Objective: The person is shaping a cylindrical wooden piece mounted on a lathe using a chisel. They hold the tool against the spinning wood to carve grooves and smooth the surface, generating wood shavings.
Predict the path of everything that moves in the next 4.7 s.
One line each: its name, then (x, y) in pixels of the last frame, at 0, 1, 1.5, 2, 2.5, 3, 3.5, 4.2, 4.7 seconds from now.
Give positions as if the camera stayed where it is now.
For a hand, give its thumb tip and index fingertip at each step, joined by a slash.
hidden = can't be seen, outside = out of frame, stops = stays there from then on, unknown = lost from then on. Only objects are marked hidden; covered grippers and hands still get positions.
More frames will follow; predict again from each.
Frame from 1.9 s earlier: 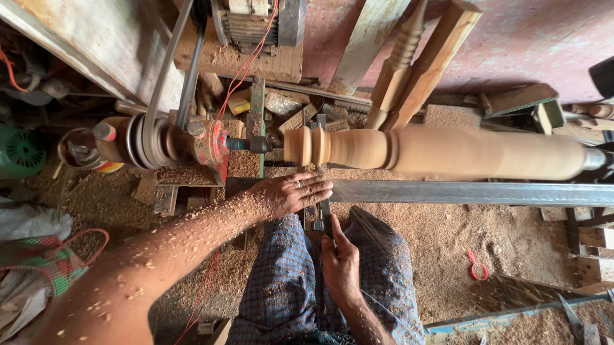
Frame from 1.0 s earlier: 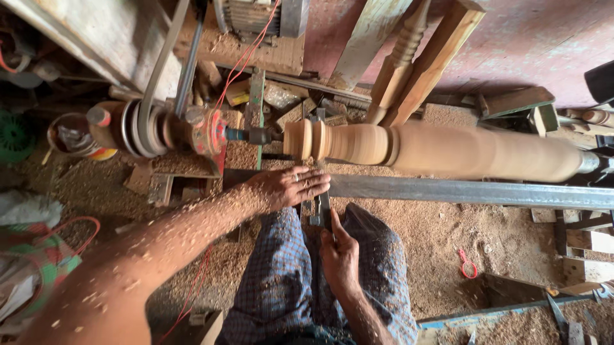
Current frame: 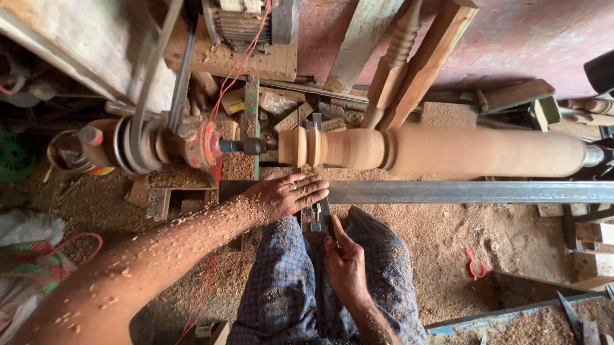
flat metal woodturning chisel: (326, 215) (323, 215) (325, 216) (325, 212) (325, 211) (315, 213) (325, 214) (337, 207) (333, 210)
right hand: (328, 240)/(334, 217) (324, 240)/(331, 215) (322, 238)/(332, 213) (326, 240)/(332, 214) (324, 236)/(334, 212) (305, 238)/(319, 214) (325, 240)/(333, 215) (344, 230)/(341, 206) (335, 238)/(338, 212)

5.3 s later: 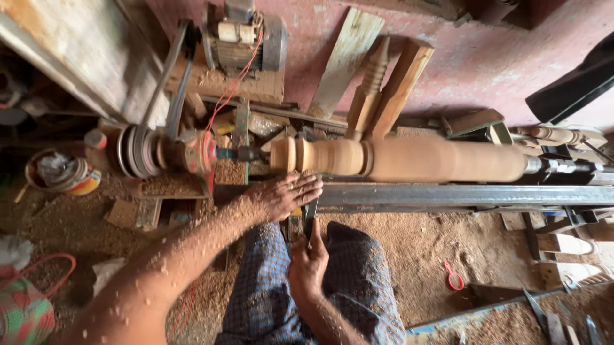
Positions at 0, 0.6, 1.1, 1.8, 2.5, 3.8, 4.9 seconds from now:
flat metal woodturning chisel: (310, 217) (326, 215) (308, 215) (323, 210) (303, 210) (318, 214) (313, 213)
left hand: (303, 199)/(323, 188) (301, 191)/(326, 185) (297, 198)/(325, 187) (293, 195)/(322, 183) (288, 204)/(317, 183) (301, 204)/(315, 193) (299, 200)/(315, 188)
right hand: (300, 236)/(316, 215) (322, 236)/(328, 213) (300, 233)/(316, 213) (323, 234)/(327, 209) (291, 229)/(308, 210) (321, 241)/(319, 219) (312, 237)/(317, 215)

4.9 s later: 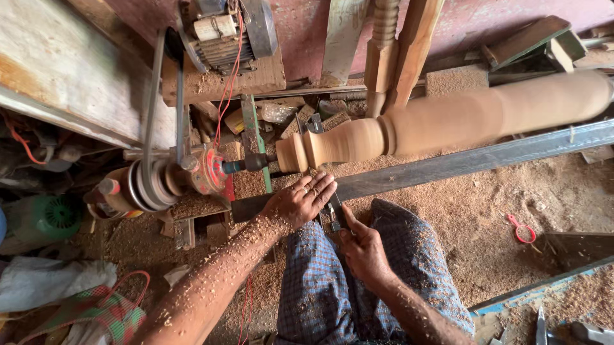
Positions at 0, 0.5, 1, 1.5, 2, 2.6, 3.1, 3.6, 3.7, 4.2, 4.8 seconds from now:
flat metal woodturning chisel: (338, 209) (339, 215) (342, 204) (336, 206) (332, 212) (344, 205) (353, 199) (348, 203) (347, 206) (336, 209) (333, 213)
right hand: (343, 234)/(344, 208) (339, 236)/(341, 208) (348, 229)/(347, 204) (337, 229)/(342, 205) (325, 234)/(337, 208) (348, 227)/(347, 201) (364, 218)/(355, 195) (356, 224)/(352, 199) (355, 226)/(352, 201) (336, 231)/(341, 206) (328, 235)/(341, 208)

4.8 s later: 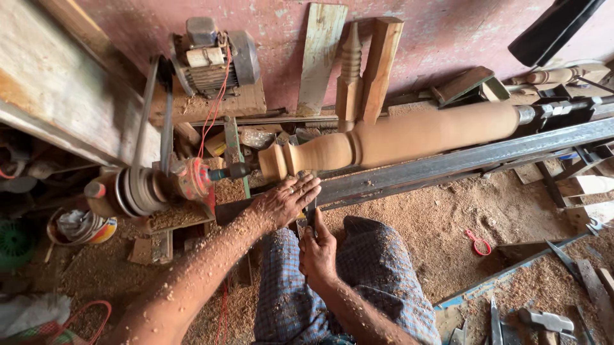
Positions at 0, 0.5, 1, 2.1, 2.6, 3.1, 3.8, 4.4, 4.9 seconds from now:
flat metal woodturning chisel: (311, 212) (321, 205) (306, 210) (312, 212) (323, 207) (328, 201) (317, 206) (327, 194) (321, 198)
left hand: (301, 204)/(320, 185) (297, 197)/(317, 182) (297, 207)/(316, 185) (294, 203)/(319, 181) (296, 199)/(320, 179) (303, 195)/(320, 180) (309, 195)/(321, 179) (309, 192)/(319, 178) (311, 190)/(318, 175)
right hand: (307, 231)/(317, 207) (325, 227)/(324, 203) (297, 230)/(311, 211) (307, 236)/(318, 211) (324, 227)/(326, 205) (336, 219)/(331, 196) (316, 225)/(321, 203) (340, 211)/(332, 191) (328, 219)/(325, 197)

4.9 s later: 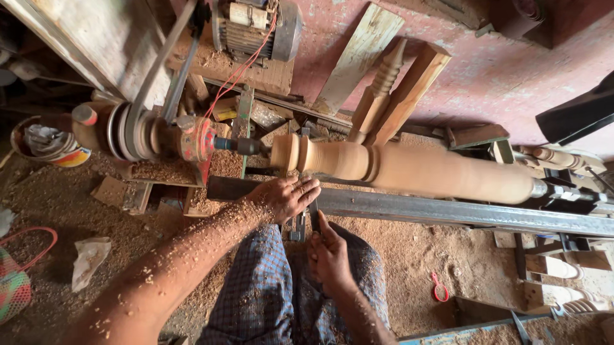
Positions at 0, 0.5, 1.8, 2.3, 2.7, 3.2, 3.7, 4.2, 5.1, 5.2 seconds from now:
flat metal woodturning chisel: (314, 214) (296, 220) (321, 221) (333, 228) (319, 230) (329, 230) (315, 224) (323, 229) (324, 223) (328, 223)
left hand: (306, 202)/(319, 190) (306, 207)/(321, 192) (311, 206)/(336, 196) (315, 213)/(336, 201) (313, 214)/(337, 205) (314, 211)/(336, 203) (312, 214)/(337, 202) (316, 209)/(340, 200) (315, 204)/(336, 194) (315, 204)/(333, 193)
right hand: (314, 238)/(318, 214) (286, 232)/(305, 214) (311, 242)/(326, 222) (331, 252)/(337, 226) (308, 250)/(325, 229) (325, 254)/(333, 229) (301, 244)/(320, 227) (313, 250)/(328, 228) (318, 245)/(328, 222) (324, 244)/(331, 221)

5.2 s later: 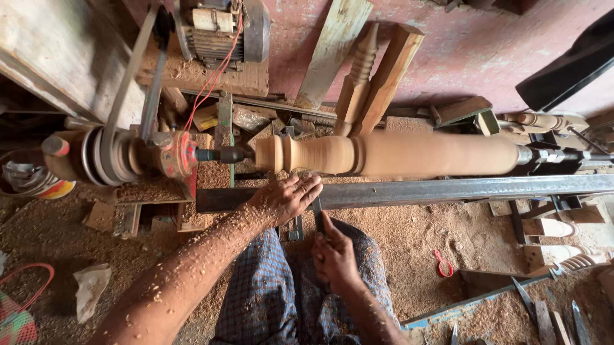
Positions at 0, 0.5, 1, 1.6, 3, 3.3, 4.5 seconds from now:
flat metal woodturning chisel: (319, 215) (305, 217) (304, 217) (316, 210) (316, 216) (307, 217) (303, 220)
left hand: (302, 198)/(319, 184) (304, 202)/(319, 187) (300, 199)/(317, 185) (305, 199)/(315, 181) (299, 207)/(310, 191) (295, 206)/(307, 191) (291, 210)/(305, 192)
right hand: (317, 236)/(321, 212) (297, 236)/(309, 213) (294, 235)/(308, 212) (319, 231)/(319, 209) (325, 233)/(320, 209) (307, 241)/(309, 217) (303, 239)/(305, 216)

